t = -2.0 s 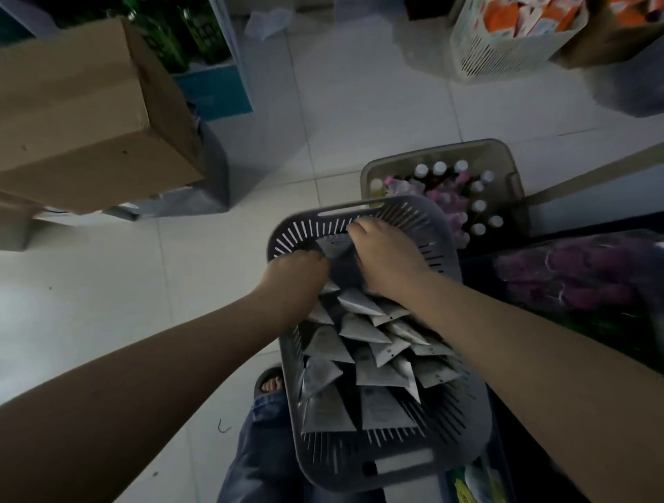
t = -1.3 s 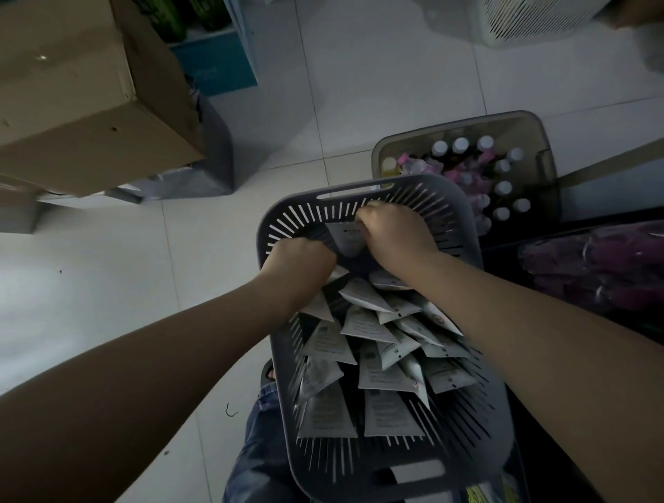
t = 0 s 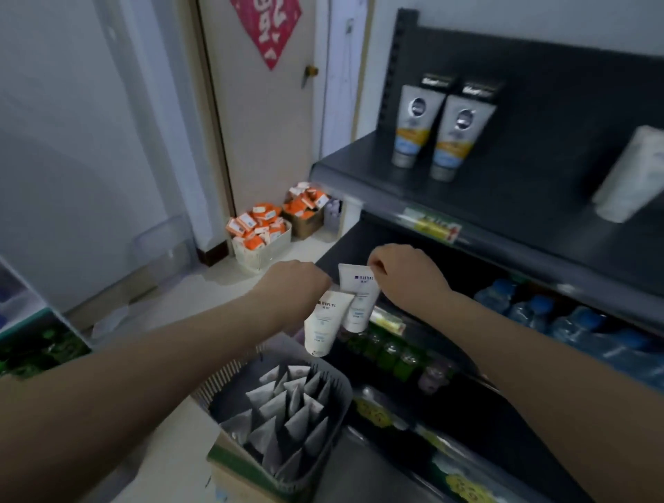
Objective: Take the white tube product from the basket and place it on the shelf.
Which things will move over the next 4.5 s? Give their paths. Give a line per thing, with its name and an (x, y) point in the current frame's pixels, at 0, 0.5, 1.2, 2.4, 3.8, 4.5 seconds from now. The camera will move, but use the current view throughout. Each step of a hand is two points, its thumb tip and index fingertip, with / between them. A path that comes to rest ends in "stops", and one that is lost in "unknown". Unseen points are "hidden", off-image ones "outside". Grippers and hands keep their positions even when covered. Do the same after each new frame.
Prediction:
white tube with blue logo: (326, 324) (536, 321) outside outside outside outside
white tube with blue logo: (359, 297) (610, 304) outside outside outside outside
left hand: (312, 287)/(323, 286) (516, 259)/(514, 268) outside outside outside outside
right hand: (377, 260)/(374, 270) (657, 247)/(626, 252) outside outside outside outside

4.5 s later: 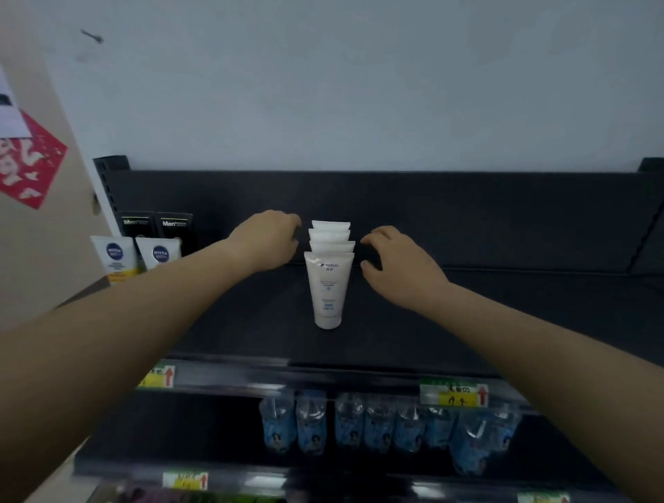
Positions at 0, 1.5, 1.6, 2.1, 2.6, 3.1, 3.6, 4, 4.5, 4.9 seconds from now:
left hand: (294, 238)/(296, 226) outside outside outside outside outside outside outside outside (192, 476)/(204, 486)
right hand: (362, 259)/(362, 238) outside outside outside outside outside outside outside outside (281, 475)/(280, 479)

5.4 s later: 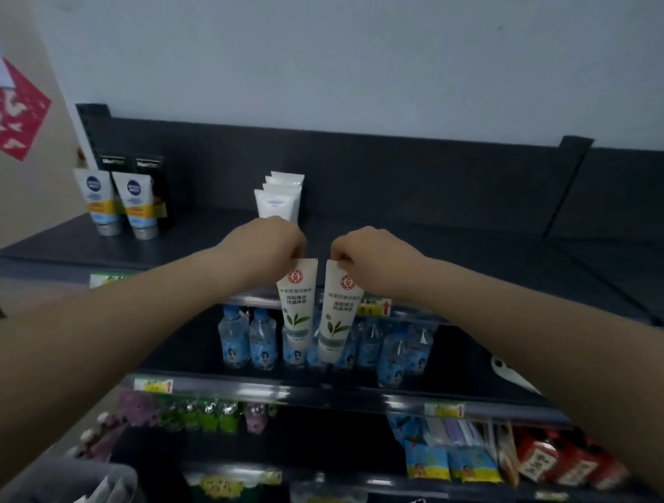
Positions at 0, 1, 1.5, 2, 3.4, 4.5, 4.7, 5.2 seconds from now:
white tube with green leaf print: (297, 303) (336, 198) (327, 195) stops
white tube with green leaf print: (338, 309) (366, 193) (356, 191) (352, 191) (349, 201) stops
left hand: (291, 252)/(291, 262) (334, 159)/(339, 162) (324, 162)/(330, 166) (326, 164)/(331, 166) (315, 167)/(317, 149) outside outside outside
right hand: (343, 263)/(336, 266) (373, 161)/(367, 165) (363, 166)/(357, 168) (357, 166)/(352, 169) (328, 175)/(328, 145) (33, 362)/(24, 318) outside outside

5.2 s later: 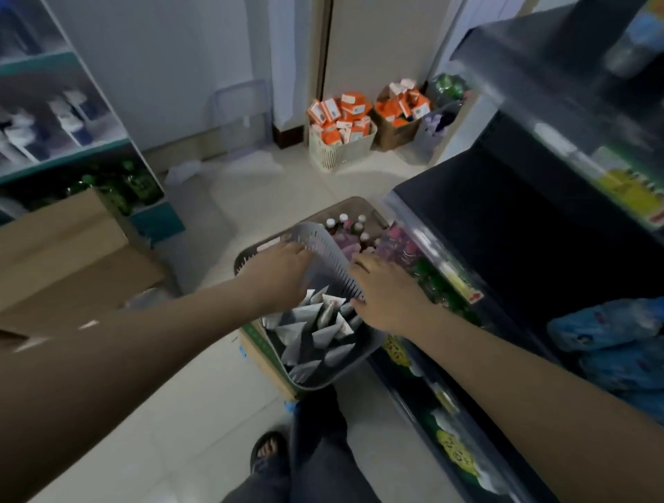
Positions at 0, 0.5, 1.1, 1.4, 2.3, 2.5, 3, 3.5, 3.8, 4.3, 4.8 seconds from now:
white tube with teal seaweed print: hidden hidden (324, 290) (325, 288) (334, 264) (349, 275) (493, 346) outside hidden hidden outside
white tube with green leaf print: hidden (330, 287) (329, 297) (330, 294) (353, 281) (369, 290) (527, 367) outside outside hidden outside
left hand: (307, 278)/(311, 258) (312, 288)/(310, 280) (315, 289)/(315, 290) (315, 285)/(315, 288) (329, 244)/(327, 248) (349, 242)/(349, 245) (505, 284)/(499, 286) outside unknown
right hand: (348, 297)/(345, 261) (343, 293)/(338, 289) (341, 300)/(333, 293) (341, 291)/(334, 290) (366, 268)/(369, 274) (386, 275)/(389, 283) (574, 346)/(569, 357) outside unknown

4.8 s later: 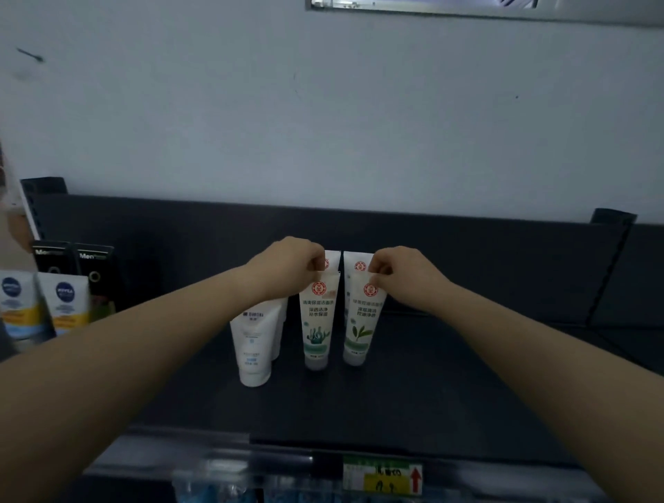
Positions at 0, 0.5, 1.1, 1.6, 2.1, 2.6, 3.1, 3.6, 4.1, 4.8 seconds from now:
white tube with teal seaweed print: (317, 318) (322, 307) stops
white tube with green leaf print: (362, 317) (361, 308) (359, 307) (359, 307) (357, 306) (360, 296) stops
left hand: (319, 271)/(325, 268) (322, 262)/(325, 263) (322, 260)/(325, 262) (323, 266)/(326, 261) (304, 265)/(305, 251) (256, 309)/(255, 291) (2, 461)/(14, 417) outside outside outside
right hand: (372, 275)/(367, 272) (367, 267)/(361, 265) (363, 264)/(357, 264) (363, 272)/(359, 267) (344, 270)/(340, 262) (293, 314)/(284, 292) (21, 472)/(15, 417) outside outside outside

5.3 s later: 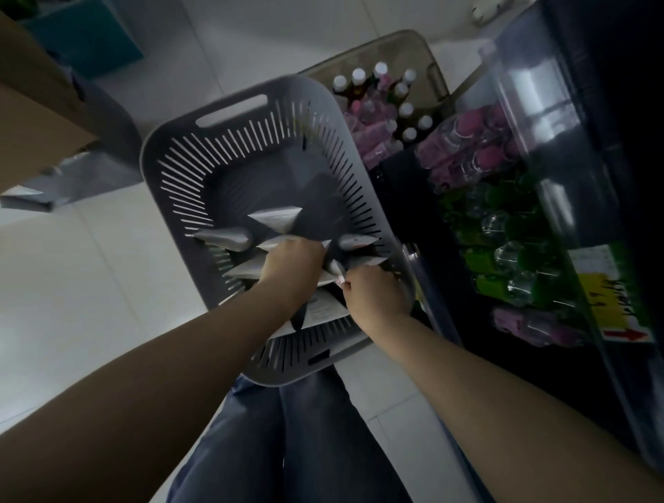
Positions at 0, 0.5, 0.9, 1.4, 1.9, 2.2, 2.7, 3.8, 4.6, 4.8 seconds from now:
white tube with green leaf print: (324, 247) (321, 253) (323, 281) outside hidden hidden hidden hidden hidden hidden
white tube with green leaf print: (337, 272) (344, 284) (358, 313) outside hidden hidden hidden hidden hidden hidden
left hand: (306, 257)/(302, 262) (295, 248)/(299, 247) (294, 249)/(300, 248) outside/(425, 471) unknown
right hand: (350, 279)/(351, 287) (362, 284)/(365, 286) (395, 311)/(394, 311) outside unknown

